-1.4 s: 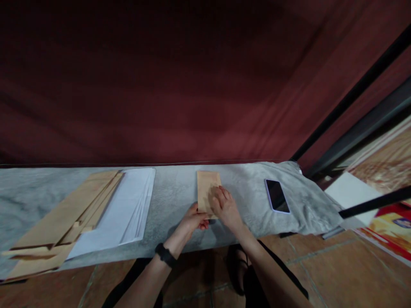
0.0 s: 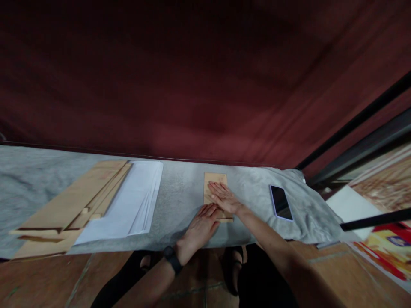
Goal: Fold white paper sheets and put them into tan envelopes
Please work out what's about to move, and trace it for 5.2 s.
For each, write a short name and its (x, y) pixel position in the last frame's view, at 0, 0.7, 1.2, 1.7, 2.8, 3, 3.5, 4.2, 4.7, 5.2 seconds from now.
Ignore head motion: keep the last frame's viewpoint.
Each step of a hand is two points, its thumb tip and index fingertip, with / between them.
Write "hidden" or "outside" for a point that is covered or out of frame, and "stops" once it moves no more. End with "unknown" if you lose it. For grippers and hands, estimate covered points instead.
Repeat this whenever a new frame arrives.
tan envelope: (217, 197) (217, 197) (217, 197) (215, 197) (217, 196) (224, 188) (218, 196) stops
left hand: (217, 224)/(224, 213) (214, 225)/(222, 221) (213, 224)/(221, 221) (212, 220)/(218, 220) (209, 218)/(207, 195) (216, 212)/(217, 198) (208, 216)/(213, 205) (217, 229)/(223, 217) (217, 233)/(224, 219) (209, 222)/(216, 221)
right hand: (212, 197)/(208, 187) (217, 199)/(214, 189) (217, 191)/(214, 181) (220, 219)/(214, 208) (216, 224)/(219, 210) (226, 209)/(223, 207) (223, 216)/(213, 226) (218, 186)/(215, 177) (212, 195)/(209, 185) (214, 232)/(210, 213)

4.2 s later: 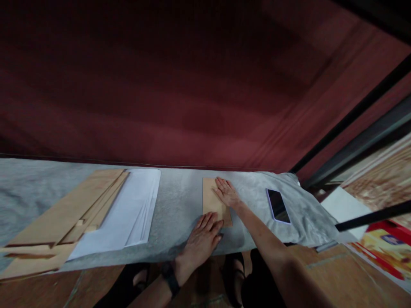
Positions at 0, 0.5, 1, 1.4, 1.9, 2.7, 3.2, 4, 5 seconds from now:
tan envelope: (216, 201) (215, 201) (216, 201) (215, 201) (220, 197) (251, 196) (253, 199) stops
left hand: (217, 236)/(223, 223) (217, 240)/(223, 226) (208, 229)/(215, 228) (206, 230)/(212, 228) (210, 229)/(218, 223) (157, 212)/(154, 204) (133, 218)/(128, 215) (135, 226)/(132, 221) (121, 220)/(127, 212)
right hand: (216, 192)/(213, 183) (211, 201)/(207, 191) (214, 239)/(209, 220) (232, 224)/(230, 216) (237, 213)/(236, 214) (251, 211)/(252, 206) (213, 213)/(207, 211) (211, 214)/(208, 211) (174, 219)/(168, 221)

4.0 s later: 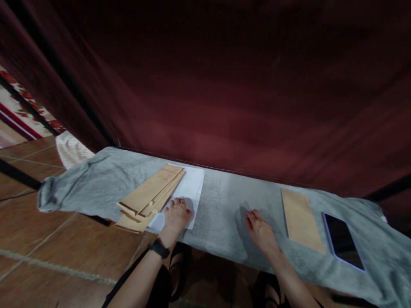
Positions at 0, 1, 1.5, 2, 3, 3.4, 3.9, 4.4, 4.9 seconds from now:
white paper sheet: hidden hidden (178, 198) (177, 199) (234, 208) (236, 205) stops
left hand: (185, 211)/(183, 206) (177, 202)/(181, 198) (191, 202)/(181, 190) (188, 203)/(186, 190) (211, 205)/(210, 194) (238, 223)/(241, 209) (226, 212)/(222, 198) (225, 210)/(222, 197) (250, 198)/(248, 188)
right hand: (249, 220)/(245, 216) (214, 214)/(209, 215) (197, 202)/(195, 206) (194, 198)/(193, 204) (257, 213)/(256, 217) (241, 212)/(238, 204) (247, 217)/(249, 205) (254, 217)/(258, 206) (254, 216)/(257, 206)

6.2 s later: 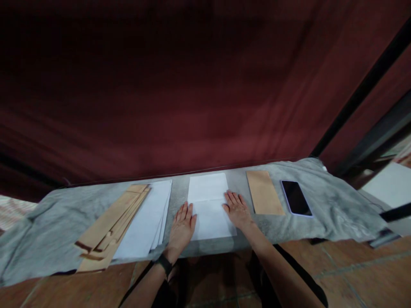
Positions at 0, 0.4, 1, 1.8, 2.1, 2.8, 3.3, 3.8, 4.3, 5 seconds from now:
left hand: (194, 217)/(191, 206) (199, 221)/(198, 208) (207, 219)/(204, 205) (194, 215)/(189, 202) (209, 203)/(208, 193) (198, 196)/(192, 188) (197, 196)/(192, 187) (211, 200)/(207, 188) (213, 203)/(207, 192) (205, 197)/(205, 187)
right hand: (225, 205)/(225, 195) (217, 210)/(218, 198) (216, 216)/(219, 202) (227, 209)/(231, 196) (210, 198)/(211, 191) (212, 193)/(216, 184) (224, 192)/(230, 184) (204, 184)/(205, 178) (207, 180)/(205, 177) (214, 198)/(214, 188)

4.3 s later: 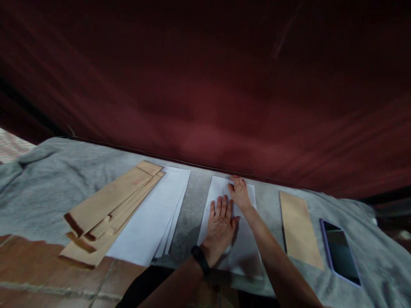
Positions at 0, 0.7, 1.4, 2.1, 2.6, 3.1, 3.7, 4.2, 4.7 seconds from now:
left hand: (234, 218)/(231, 201) (227, 207)/(229, 193) (235, 208)/(238, 196) (229, 210)/(227, 197) (241, 250)/(236, 222) (230, 240)/(223, 215) (229, 221)/(228, 206) (231, 205)/(232, 195) (222, 198)/(220, 184)
right hand: (231, 185)/(229, 180) (238, 211)/(239, 199) (240, 222)/(239, 207) (238, 224)/(241, 208) (235, 240)/(235, 223) (239, 239)/(242, 220) (241, 230)/(243, 212) (235, 213)/(235, 200) (243, 208)/(249, 196)

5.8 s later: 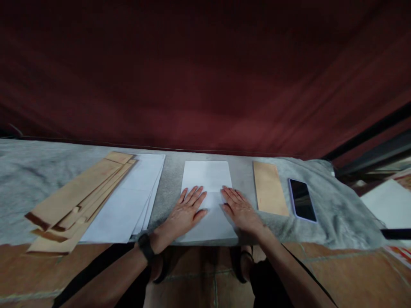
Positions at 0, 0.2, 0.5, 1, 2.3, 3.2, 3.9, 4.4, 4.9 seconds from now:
white paper sheet: (207, 195) (207, 195) (207, 195) (209, 181) (210, 190) stops
left hand: (205, 213)/(207, 196) (207, 242)/(216, 216) (191, 236)/(208, 219) (187, 194)/(186, 180) (193, 195)/(196, 183) (204, 184)/(197, 171) (210, 191)/(207, 177) (213, 200)/(215, 186) (207, 199)/(205, 185)
right hand: (224, 207)/(221, 192) (234, 204)/(224, 193) (239, 211)/(225, 198) (231, 194)/(230, 201) (225, 190)/(223, 181) (216, 185)/(221, 173) (224, 188)/(229, 176) (214, 192)/(215, 180) (214, 197)/(216, 183)

